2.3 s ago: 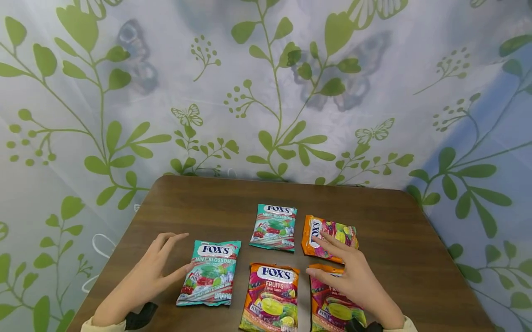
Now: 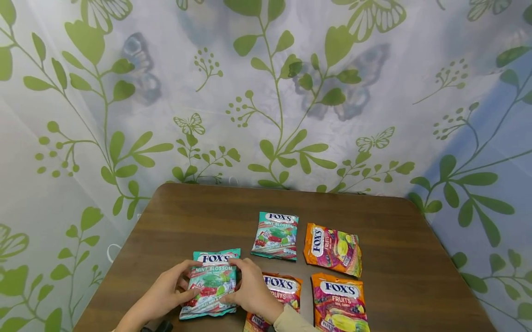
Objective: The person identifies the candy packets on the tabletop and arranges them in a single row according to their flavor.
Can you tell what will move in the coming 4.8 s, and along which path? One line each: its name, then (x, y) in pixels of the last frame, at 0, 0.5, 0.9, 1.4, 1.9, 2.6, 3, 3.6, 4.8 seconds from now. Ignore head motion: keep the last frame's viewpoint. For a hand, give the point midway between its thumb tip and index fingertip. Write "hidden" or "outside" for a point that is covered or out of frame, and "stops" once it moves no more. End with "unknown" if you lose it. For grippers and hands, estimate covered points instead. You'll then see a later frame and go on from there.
teal Fox's mint candy packet: (211, 283) (207, 275) (199, 245) (184, 217) (174, 208) stops
left hand: (205, 279) (202, 271) (190, 242) (176, 214) (165, 206) (166, 210) (167, 210) (184, 201) (247, 229)
right hand: (226, 280) (222, 272) (212, 243) (198, 216) (189, 209) (190, 216) (191, 216) (198, 219) (279, 233)

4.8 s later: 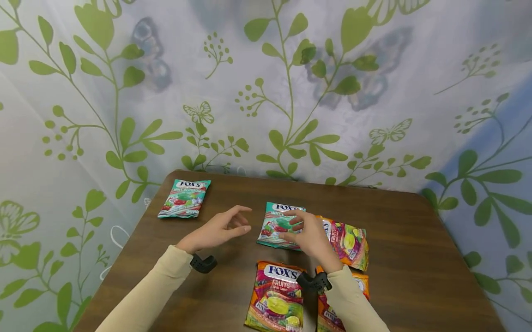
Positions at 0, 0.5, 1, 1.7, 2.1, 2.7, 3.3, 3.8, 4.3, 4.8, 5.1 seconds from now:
teal Fox's mint candy packet: (282, 225) (282, 225) (283, 228) (282, 228) (280, 226) (257, 211) (237, 202) (231, 202) stops
left hand: (254, 221) (265, 222) (269, 223) (275, 227) (271, 225) (248, 212) (230, 203) (224, 202) stops
right hand: (285, 226) (301, 224) (299, 228) (298, 229) (296, 226) (273, 211) (253, 202) (247, 202) stops

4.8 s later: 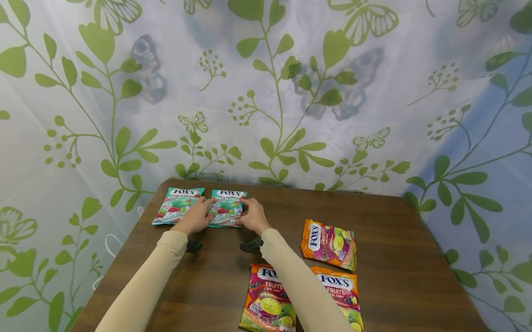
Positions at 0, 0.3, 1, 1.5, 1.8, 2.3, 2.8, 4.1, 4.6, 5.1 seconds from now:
left hand: (219, 209) (219, 210) (253, 205) (288, 223) (306, 229) (312, 234) (313, 236) (317, 239) (317, 237) (311, 230)
right hand: (241, 211) (242, 210) (273, 211) (306, 221) (323, 224) (351, 236) (354, 242) (350, 243) (349, 245) (343, 240)

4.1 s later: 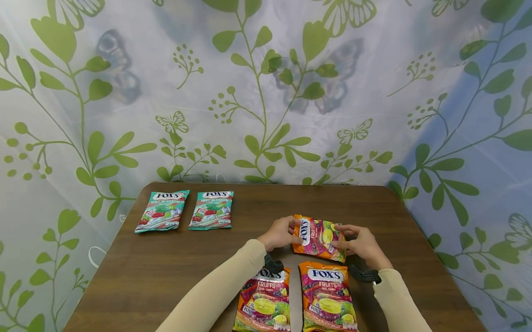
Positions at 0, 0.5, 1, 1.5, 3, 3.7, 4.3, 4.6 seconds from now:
orange Fox's fruits candy packet: (319, 239) (318, 239) (310, 234) (293, 226) (263, 210) stops
left hand: (306, 235) (306, 233) (300, 226) (286, 217) (266, 196) (266, 198) stops
right hand: (339, 237) (338, 239) (332, 234) (315, 234) (268, 222) (261, 222) stops

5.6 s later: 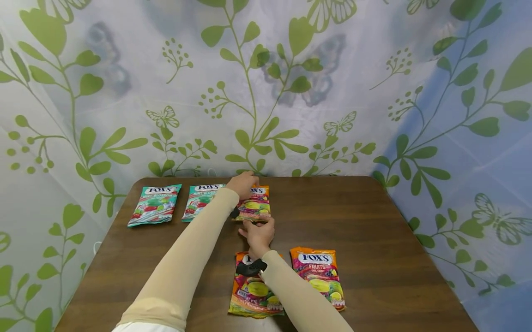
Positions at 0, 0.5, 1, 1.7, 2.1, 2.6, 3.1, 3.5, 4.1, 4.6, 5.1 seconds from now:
orange Fox's fruits candy packet: (256, 286) (256, 286) (256, 286) (256, 286) (256, 286) (256, 286) (256, 285) (256, 285) (256, 285) (258, 285) (264, 275)
left hand: (259, 191) (262, 188) (265, 202) (253, 226) (246, 241) (245, 256) (246, 275) (248, 280) (249, 281) (250, 280) (256, 271)
right hand: (256, 219) (261, 212) (268, 225) (276, 253) (277, 266) (274, 279) (272, 284) (271, 285) (272, 287) (273, 286) (279, 276)

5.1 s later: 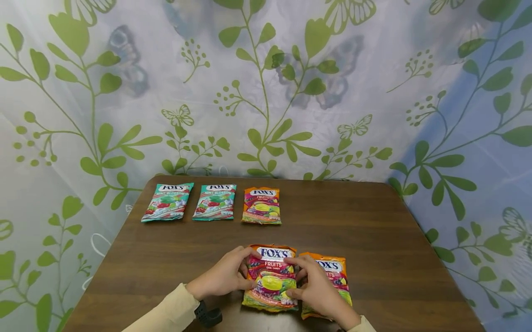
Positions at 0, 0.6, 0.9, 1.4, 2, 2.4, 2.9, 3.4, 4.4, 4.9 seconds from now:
orange Fox's fruits candy packet: (272, 278) (281, 257) (288, 243) (294, 232) (302, 217) (305, 212) (307, 206) stops
left hand: (264, 273) (273, 254) (279, 241) (287, 229) (295, 215) (298, 209) stops
right hand: (287, 279) (299, 259) (306, 245) (312, 234) (318, 219) (321, 213) (322, 207) stops

